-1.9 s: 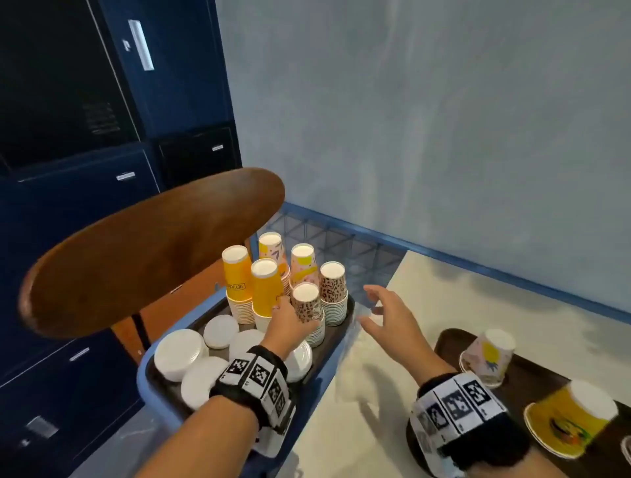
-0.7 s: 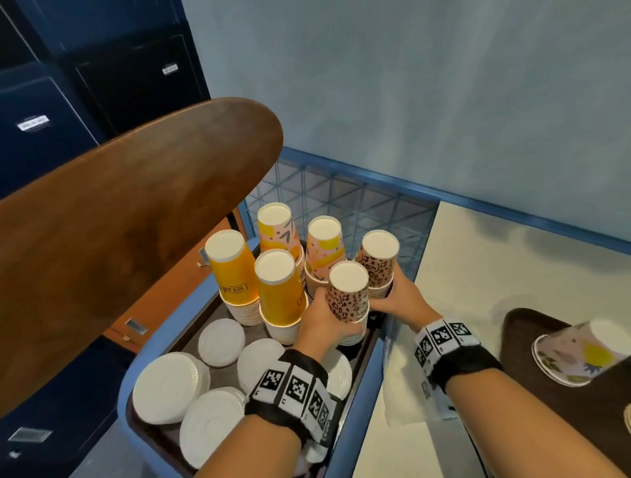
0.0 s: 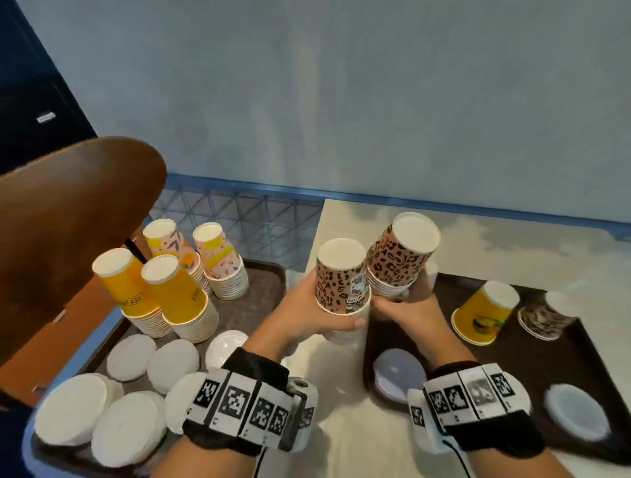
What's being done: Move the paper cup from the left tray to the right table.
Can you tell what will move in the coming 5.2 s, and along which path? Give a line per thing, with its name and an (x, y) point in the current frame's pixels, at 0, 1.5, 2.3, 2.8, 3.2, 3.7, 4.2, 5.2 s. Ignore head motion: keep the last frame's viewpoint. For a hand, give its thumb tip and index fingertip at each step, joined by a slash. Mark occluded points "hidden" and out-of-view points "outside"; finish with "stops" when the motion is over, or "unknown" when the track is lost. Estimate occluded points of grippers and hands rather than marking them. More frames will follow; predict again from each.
leopard-print paper cup stack: (342, 287) outside stops
leopard-print paper cup stack: (400, 256) outside hidden hidden hidden hidden hidden hidden
yellow paper cup stack: (179, 298) (179, 298) (179, 298) (175, 286) (192, 289) (196, 285) (234, 248) outside
pink speckled paper cup stack: (220, 260) (220, 260) (220, 260) (220, 260) (221, 262) (242, 273) (295, 241) outside
left hand: (357, 326)/(348, 277) outside (341, 297)/(296, 271) (206, 291)/(143, 285) (216, 301)/(179, 292) (232, 311)/(207, 299) (277, 283)/(242, 252) outside
right hand: (360, 300)/(384, 257) outside (408, 308)/(434, 249) (235, 274)/(254, 228) (200, 282)/(215, 258) (232, 304)/(244, 267) (275, 282)/(302, 240) outside

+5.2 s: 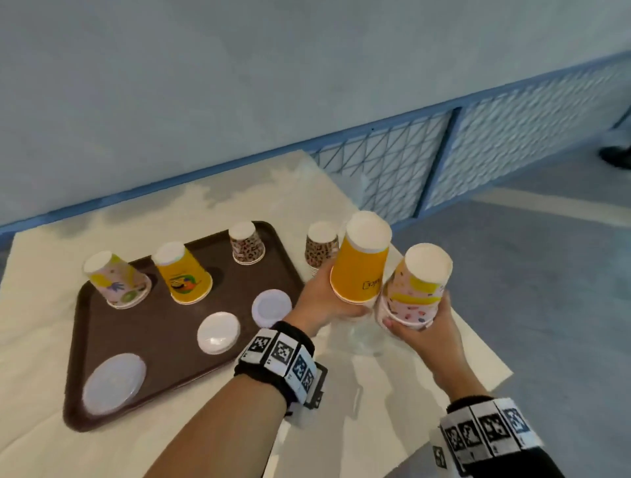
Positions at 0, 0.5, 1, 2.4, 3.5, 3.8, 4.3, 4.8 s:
yellow paper cup stack: (360, 264) (388, 268) (388, 263) stops
pink speckled paper cup stack: (415, 288) (424, 303) (435, 292) stops
yellow paper cup stack: hidden hidden hidden outside outside outside outside (284, 300)
pink leaf-patterned paper cup stack: outside outside outside outside outside outside (38, 293) (361, 308)
left hand: (379, 312)/(357, 264) (406, 305)/(377, 263) (339, 300)/(333, 285) outside outside outside outside (308, 351)/(290, 292)
right hand: (380, 321)/(416, 278) (402, 331)/(430, 293) (372, 320)/(405, 286) outside outside outside (18, 375)/(74, 292) (322, 351)/(354, 300)

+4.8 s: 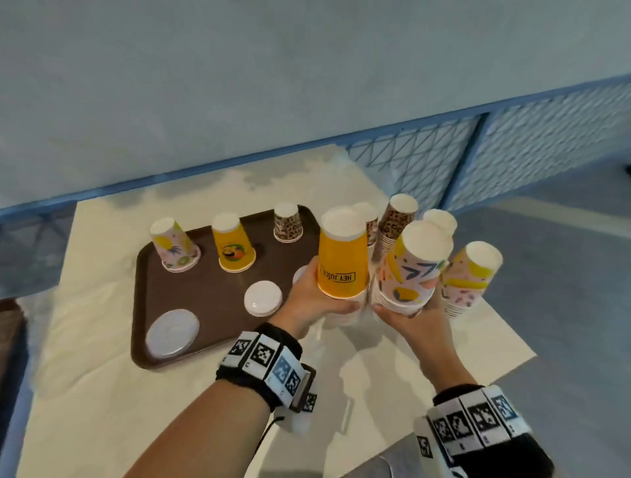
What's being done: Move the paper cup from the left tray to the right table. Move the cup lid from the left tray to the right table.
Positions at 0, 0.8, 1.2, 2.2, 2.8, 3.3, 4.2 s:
yellow paper cup stack: (343, 258) (373, 265) (387, 266) stops
pink leaf-patterned paper cup stack: (410, 271) (424, 292) (431, 289) stops
left hand: (356, 308)/(337, 261) (407, 295)/(373, 261) (314, 296)/(307, 277) outside outside outside outside
right hand: (370, 309)/(400, 267) (395, 323)/(430, 290) (342, 336)/(370, 306) outside outside outside outside/(8, 367)

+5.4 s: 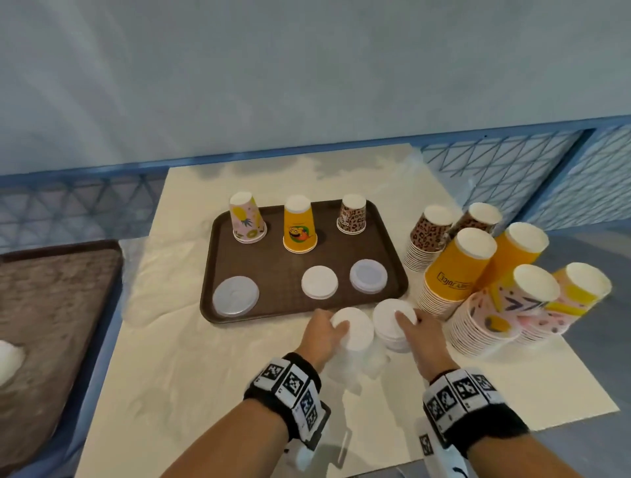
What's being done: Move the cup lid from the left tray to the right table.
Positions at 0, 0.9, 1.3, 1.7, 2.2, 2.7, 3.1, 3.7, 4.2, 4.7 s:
large white lid stack: outside outside outside outside outside (23, 364) (195, 335) (241, 349) stops
small translucent lid stack: outside outside outside outside (15, 369) (92, 320) (257, 311) (290, 340) hidden hidden
left hand: (345, 318)/(336, 314) (139, 308)/(121, 299) outside outside outside (28, 359)/(20, 344) (184, 316)/(182, 319) (235, 337)/(221, 343) (170, 320)/(161, 309) outside
right hand: (396, 311)/(402, 310) (181, 294)/(182, 267) outside outside outside/(26, 355) (77, 316)/(100, 299) (256, 303)/(266, 289) (293, 337)/(304, 314) (238, 314)/(246, 274) outside

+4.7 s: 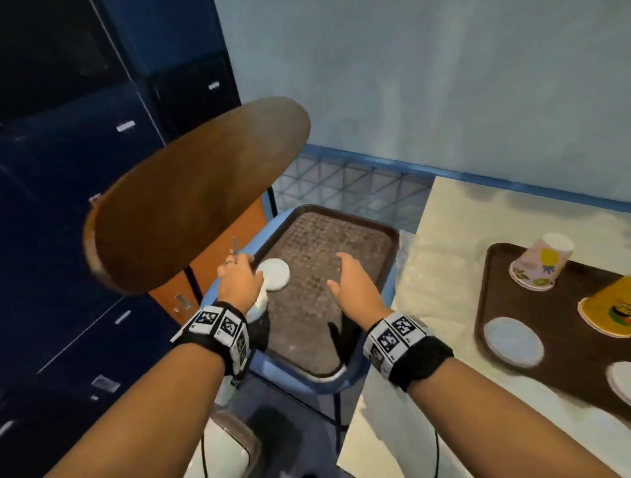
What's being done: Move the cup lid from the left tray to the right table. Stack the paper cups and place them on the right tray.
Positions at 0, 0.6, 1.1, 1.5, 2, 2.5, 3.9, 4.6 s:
large white lid stack: (256, 305) (249, 302) (253, 304) (292, 285) (499, 373) outside (525, 452) (525, 452)
small translucent lid stack: (273, 274) (267, 272) (280, 284) (336, 284) (570, 419) outside hidden outside
left hand: (259, 273)/(250, 261) (254, 306)/(234, 285) (260, 308)/(234, 285) (300, 279)/(283, 278) (517, 359)/(489, 350) outside/(534, 468) outside outside
right hand: (326, 279)/(336, 256) (265, 278)/(271, 253) (271, 287)/(289, 268) (342, 277)/(349, 264) (585, 417)/(587, 393) outside outside outside

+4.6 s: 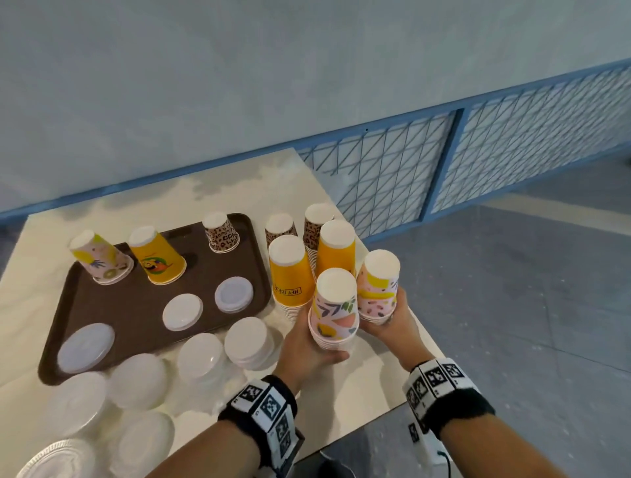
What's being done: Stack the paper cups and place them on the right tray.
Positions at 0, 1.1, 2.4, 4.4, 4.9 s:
pink speckled paper cup stack: (378, 287) (151, 256) hidden (41, 191) (41, 191)
pink leaf-patterned paper cup stack: (333, 309) (52, 205) (102, 248) stops
left hand: (354, 356)/(326, 299) (77, 248)/(56, 213) unknown
right hand: (346, 321)/(375, 284) (139, 314)/(176, 252) unknown

